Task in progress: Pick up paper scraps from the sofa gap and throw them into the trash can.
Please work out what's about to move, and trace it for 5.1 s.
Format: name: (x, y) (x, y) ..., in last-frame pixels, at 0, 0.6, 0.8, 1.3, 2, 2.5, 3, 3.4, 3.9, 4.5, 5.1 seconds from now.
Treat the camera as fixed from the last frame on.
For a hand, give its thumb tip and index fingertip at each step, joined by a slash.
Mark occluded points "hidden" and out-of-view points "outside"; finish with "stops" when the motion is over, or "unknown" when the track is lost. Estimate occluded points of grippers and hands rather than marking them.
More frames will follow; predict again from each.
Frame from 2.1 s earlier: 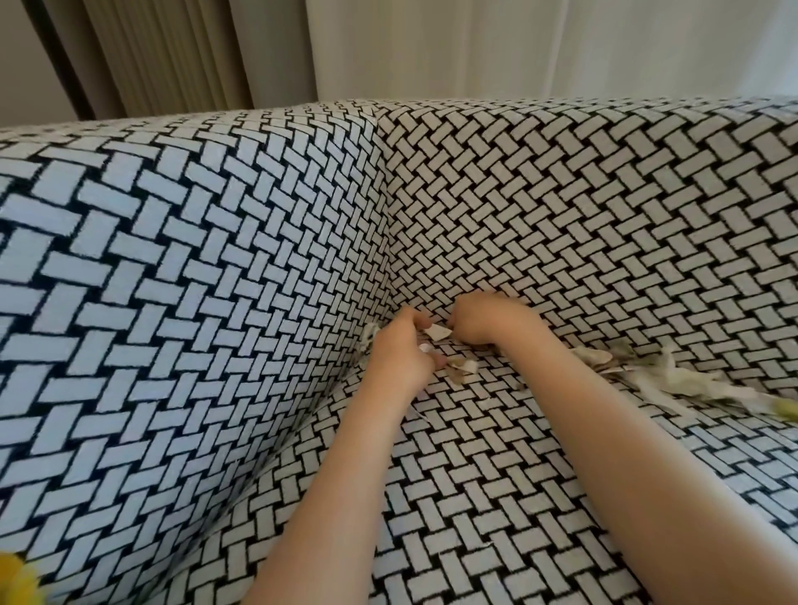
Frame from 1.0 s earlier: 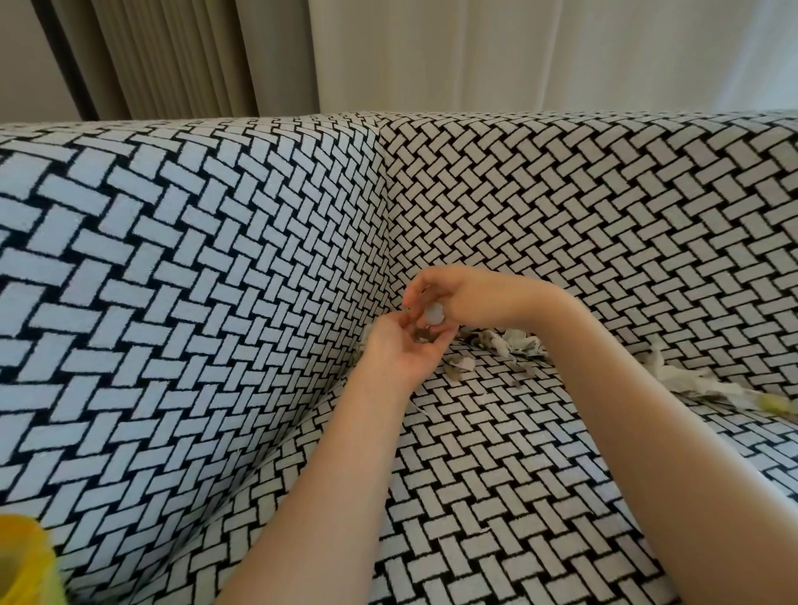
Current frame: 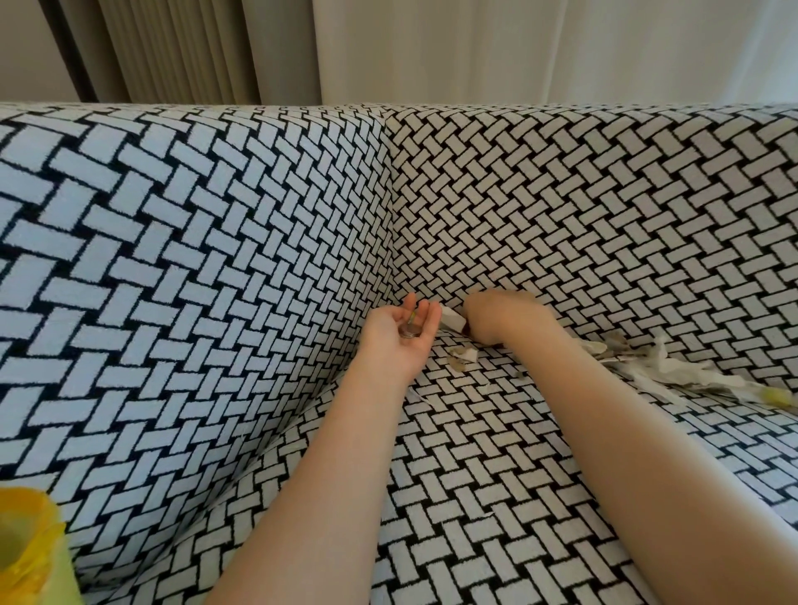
small silver coins: (410, 328) (426, 324) (423, 327) (414, 329) (427, 320) (432, 323) (453, 318) (451, 326) (459, 328) (421, 325) (72, 436)
left hand: (413, 312)/(420, 294) (420, 301)/(436, 296) (425, 307)/(435, 297) (417, 310)/(428, 296) (435, 312)/(429, 297) (437, 314)/(438, 297) (451, 306)/(455, 297) (454, 316)/(451, 298) (458, 315)/(465, 303) (395, 305)/(437, 301) (19, 325)/(137, 355)
right hand: (474, 325)/(471, 322) (428, 285)/(427, 293) (446, 280)/(431, 284) (475, 317)/(472, 313) (480, 304)/(472, 318) (471, 325)/(488, 328) (450, 301)/(456, 306) (534, 332)/(525, 322) (474, 298)/(481, 302) (417, 347)/(395, 334) (14, 534)/outside

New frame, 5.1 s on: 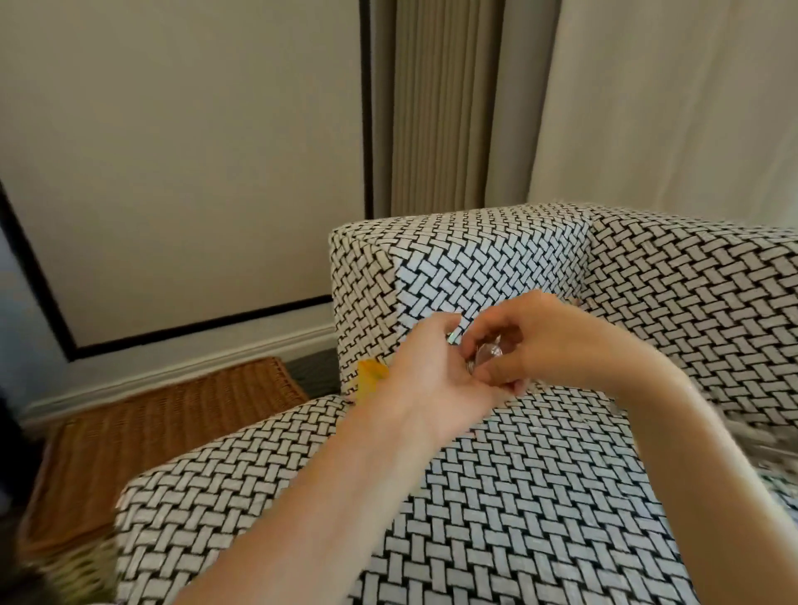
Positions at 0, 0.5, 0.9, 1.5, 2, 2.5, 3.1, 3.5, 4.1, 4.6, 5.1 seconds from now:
small silver coins: (487, 357) (357, 372) (368, 372) hidden hidden hidden hidden hidden hidden hidden hidden
bunch of white paper scraps: (584, 369) (584, 369) (584, 369) (584, 369) (584, 369) (584, 369) (574, 361) (575, 355) (563, 351) (579, 334) (566, 341)
left hand: (471, 320)/(508, 338) (351, 351)/(361, 342) (370, 361)/(368, 344) (400, 351)/(411, 351) (508, 382)/(526, 389) (542, 385)/(521, 406) (577, 364)/(560, 364) (574, 367)/(562, 377) (549, 361)/(550, 370) (562, 350)/(576, 358) (558, 331)/(584, 334)
right hand: (466, 380)/(456, 365) (418, 349)/(396, 355) (365, 432)/(372, 382) (396, 400)/(396, 361) (557, 397)/(545, 381) (597, 377)/(614, 364) (573, 360)/(592, 372) (597, 360)/(591, 370) (557, 360)/(574, 356) (590, 345)/(584, 353) (554, 346)/(556, 340)

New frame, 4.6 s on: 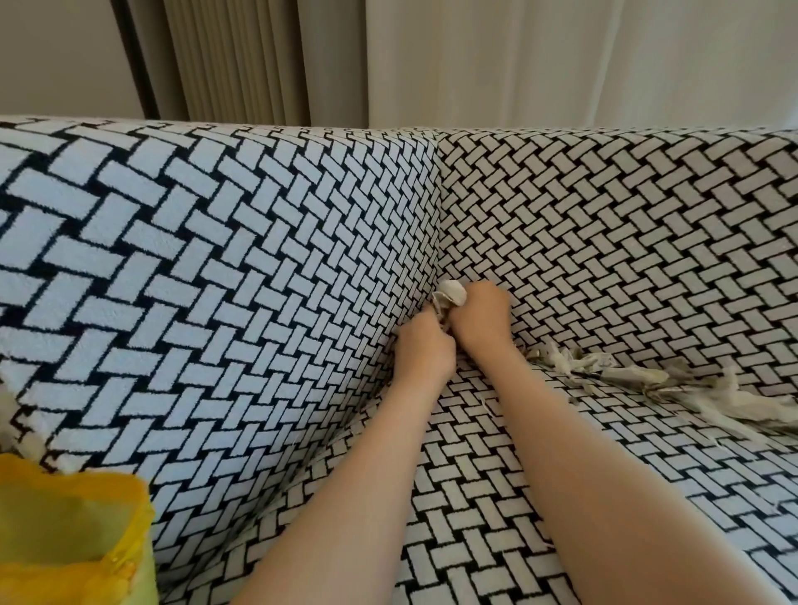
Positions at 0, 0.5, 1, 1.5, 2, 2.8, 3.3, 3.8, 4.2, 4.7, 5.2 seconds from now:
bunch of white paper scraps: (448, 297) (432, 310) (433, 334) (417, 351) (418, 348) (419, 356) (452, 330) (533, 370) (486, 344) (491, 357) (500, 360)
left hand: (431, 322)/(449, 328) (422, 298)/(453, 295) (428, 311)/(435, 309) (412, 334)/(427, 325) (415, 324)/(412, 327) (417, 325)/(418, 327) (477, 341)/(478, 340) (554, 416)/(545, 394) (502, 333)/(515, 318) (487, 319)/(503, 327) (493, 322)/(508, 335)
right hand: (461, 307)/(458, 319) (420, 319)/(421, 310) (464, 298)/(443, 278) (423, 334)/(427, 345) (442, 342)/(434, 343) (471, 402)/(471, 398) (506, 396)/(498, 378) (559, 405)/(561, 397) (571, 369)/(565, 361) (502, 329)/(490, 335) (550, 381)/(541, 368)

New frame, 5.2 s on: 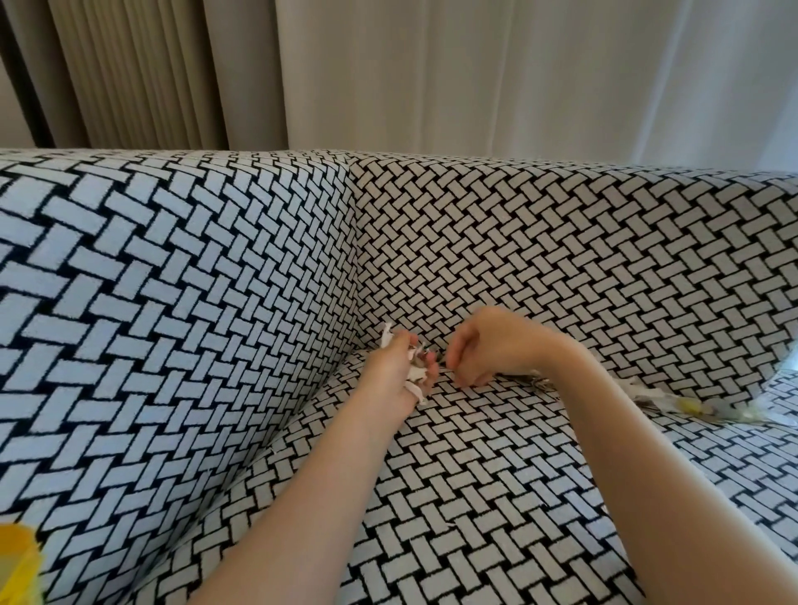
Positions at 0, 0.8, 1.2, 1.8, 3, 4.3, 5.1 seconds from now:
bunch of white paper scraps: (410, 367) (386, 359) (383, 361) (402, 358) (379, 364) (449, 365) (418, 341)
colorful printed wrapper: hidden hidden hidden (476, 364) (458, 359) (492, 328) (468, 357)
left hand: (407, 332)/(420, 342) (402, 330)/(403, 339) (393, 328)/(397, 335) (393, 322)/(394, 320) (377, 331)/(371, 325) (485, 385)/(460, 366) (424, 339)/(433, 339)
right hand: (456, 381)/(447, 370) (435, 352)/(428, 353) (435, 331)/(423, 332) (417, 320)/(396, 315) (423, 317)/(416, 316) (458, 221)/(437, 197) (462, 360)/(476, 364)

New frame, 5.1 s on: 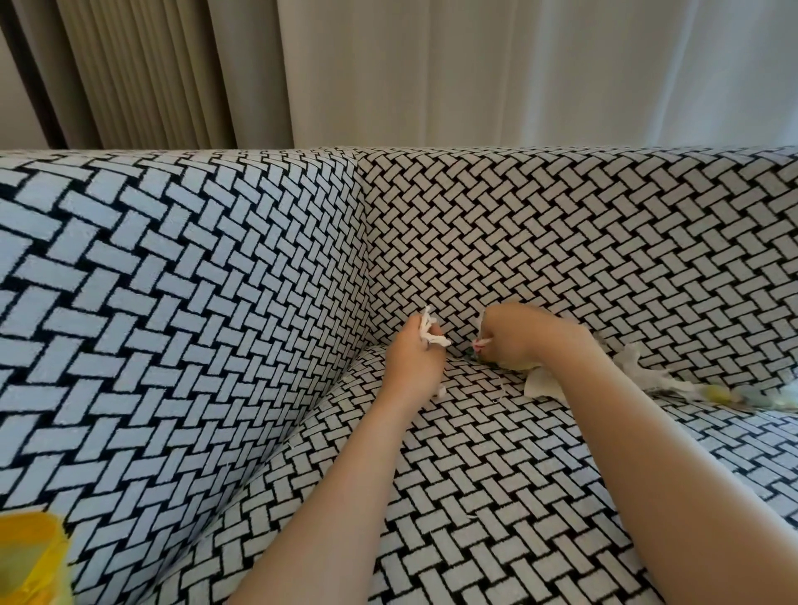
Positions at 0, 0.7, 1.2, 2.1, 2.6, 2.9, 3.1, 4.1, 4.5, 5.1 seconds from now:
bunch of white paper scraps: (431, 334) (415, 329) (413, 338) (430, 353) (182, 456) hidden hidden hidden hidden hidden
colorful printed wrapper: (483, 349) (445, 280) (444, 344) (438, 390) (286, 479) hidden hidden hidden hidden hidden
left hand: (437, 332)/(447, 331) (410, 314)/(418, 316) (418, 325)/(424, 348) (405, 339)/(445, 361) (210, 309)/(312, 315) unknown
right hand: (477, 352)/(492, 356) (420, 254)/(422, 273) (419, 370)/(429, 369) (429, 344)/(398, 357) (281, 318)/(228, 323) unknown

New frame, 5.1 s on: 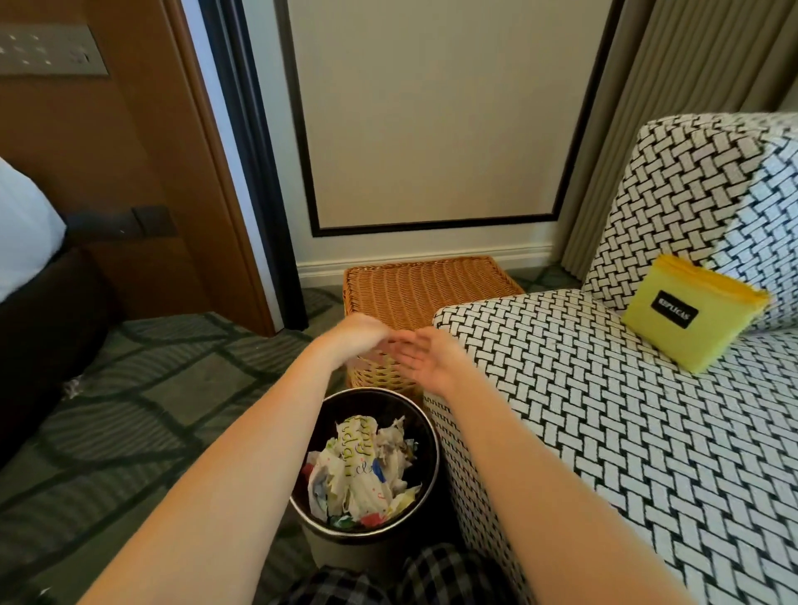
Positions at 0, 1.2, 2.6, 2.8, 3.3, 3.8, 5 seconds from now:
left hand: (398, 335)/(399, 340) outside outside outside outside outside outside
right hand: (413, 333)/(390, 336) outside outside outside outside outside outside

